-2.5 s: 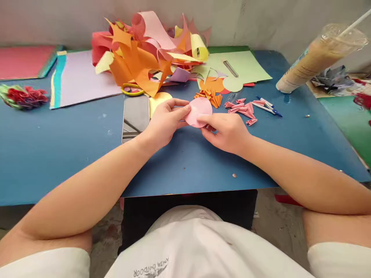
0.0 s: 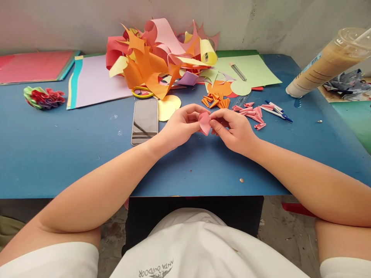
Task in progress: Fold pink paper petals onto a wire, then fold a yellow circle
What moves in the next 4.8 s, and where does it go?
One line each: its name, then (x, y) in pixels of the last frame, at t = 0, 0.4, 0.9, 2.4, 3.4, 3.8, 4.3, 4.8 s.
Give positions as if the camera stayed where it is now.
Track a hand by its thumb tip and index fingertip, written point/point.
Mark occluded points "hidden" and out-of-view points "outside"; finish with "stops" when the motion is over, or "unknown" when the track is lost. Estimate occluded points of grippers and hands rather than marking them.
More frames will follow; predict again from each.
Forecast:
left hand: (212, 125)/(210, 118) (210, 122)/(214, 125) (214, 119)/(210, 124) (216, 125)/(214, 114) (215, 120)/(208, 121) (218, 125)/(205, 127) (220, 130)/(204, 128) (220, 129)/(206, 123)

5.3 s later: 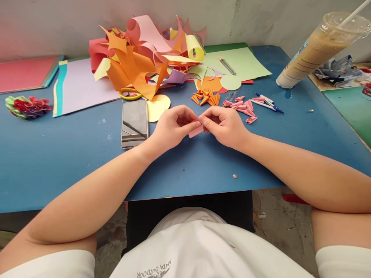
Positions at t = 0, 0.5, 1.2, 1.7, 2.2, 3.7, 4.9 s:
pink paper circle: (197, 128) (196, 127) (196, 126) (197, 126) (196, 126) (194, 130) (195, 140)
left hand: (204, 125)/(195, 124) (203, 125)/(196, 123) (199, 123)/(199, 120) (206, 127)/(202, 122) (205, 128)/(200, 119) (203, 137)/(193, 137) (196, 146)/(190, 147)
right hand: (194, 120)/(201, 126) (195, 120)/(200, 125) (197, 118)/(202, 125) (197, 118)/(201, 124) (196, 120)/(199, 126) (196, 125)/(199, 131) (196, 140)/(203, 143)

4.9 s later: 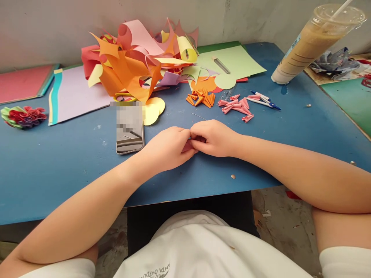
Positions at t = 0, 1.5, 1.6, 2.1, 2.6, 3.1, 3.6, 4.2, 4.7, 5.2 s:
pink paper circle: (191, 142) (190, 123) (190, 122) (188, 123) (191, 121) (189, 121) (188, 123) (190, 122) (190, 120) (187, 123)
left hand: (192, 148)/(186, 150) (195, 124)/(194, 120) (196, 125)/(195, 120) (196, 123)/(192, 119) (197, 124)/(194, 120) (197, 124)/(192, 120) (197, 124)/(192, 120) (197, 122)/(194, 116) (197, 128)/(196, 114) (200, 132)/(200, 120)
right hand: (192, 142)/(198, 144) (192, 123)/(196, 127) (192, 122)/(196, 127) (190, 123)/(194, 127) (193, 118)/(196, 128) (189, 121)/(194, 128) (190, 122)/(192, 125) (192, 122)/(189, 118) (186, 125)/(195, 118) (193, 127)/(199, 125)

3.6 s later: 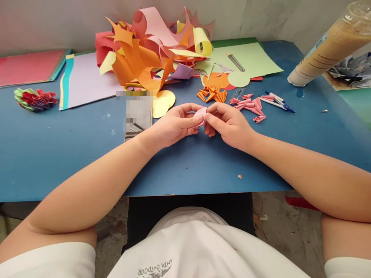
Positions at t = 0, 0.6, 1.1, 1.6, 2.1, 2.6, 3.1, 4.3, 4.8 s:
pink paper circle: (200, 117) (201, 116) (202, 114) (198, 117) (199, 116) (198, 119) (199, 115) (200, 121) (196, 123)
left hand: (210, 118)/(204, 114) (209, 117)/(205, 110) (209, 123)/(208, 109) (211, 127)/(211, 115) (208, 121)/(200, 105) (212, 128)/(206, 115) (212, 124)/(204, 116) (212, 127)/(202, 128) (206, 130)/(199, 129)
right hand: (203, 115)/(203, 119) (203, 116)/(200, 113) (198, 119)/(206, 113) (204, 122)/(210, 121) (199, 120)/(205, 117) (198, 123)/(207, 126) (199, 121)/(208, 122) (200, 125)/(203, 126) (200, 125)/(200, 127)

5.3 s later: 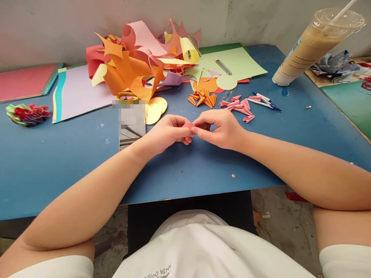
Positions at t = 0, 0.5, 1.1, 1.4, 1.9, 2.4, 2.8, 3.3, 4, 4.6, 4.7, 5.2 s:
pink paper circle: (188, 127) (189, 130) (189, 131) (190, 133) (192, 132) (190, 120) (191, 122) stops
left hand: (204, 137)/(190, 136) (200, 140)/(192, 138) (199, 139)/(190, 139) (197, 140)/(193, 140) (202, 140)/(193, 142) (205, 122)/(195, 129) (207, 128)/(197, 131) (202, 129)/(187, 133) (194, 131)/(182, 137) stops
right hand: (193, 131)/(192, 132) (198, 129)/(194, 133) (197, 131)/(195, 134) (196, 133)/(194, 136) (201, 128)/(197, 131) (193, 125)/(191, 118) (193, 124)/(194, 119) (193, 124)/(191, 119) (193, 127)/(190, 125) (193, 129)/(190, 126) (193, 129)/(190, 126) (189, 128)/(193, 127)

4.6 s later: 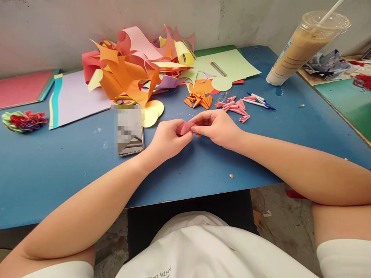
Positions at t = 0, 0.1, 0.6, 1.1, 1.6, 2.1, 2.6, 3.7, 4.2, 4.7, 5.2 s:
left hand: (191, 133)/(179, 139) (191, 134)/(178, 139) (191, 131)/(179, 137) (192, 129)/(179, 138) (191, 130)/(179, 138) (194, 129)/(186, 133) (195, 128)/(184, 136) (192, 125)/(189, 133) (193, 126)/(190, 133) (193, 127)/(188, 134) (193, 127)/(186, 134)
right hand: (189, 131)/(186, 128) (190, 131)/(186, 128) (186, 131)/(189, 129) (187, 129)/(190, 130) (184, 130)/(192, 132) (187, 128)/(189, 130) (190, 125)/(192, 129) (191, 125)/(194, 131) stops

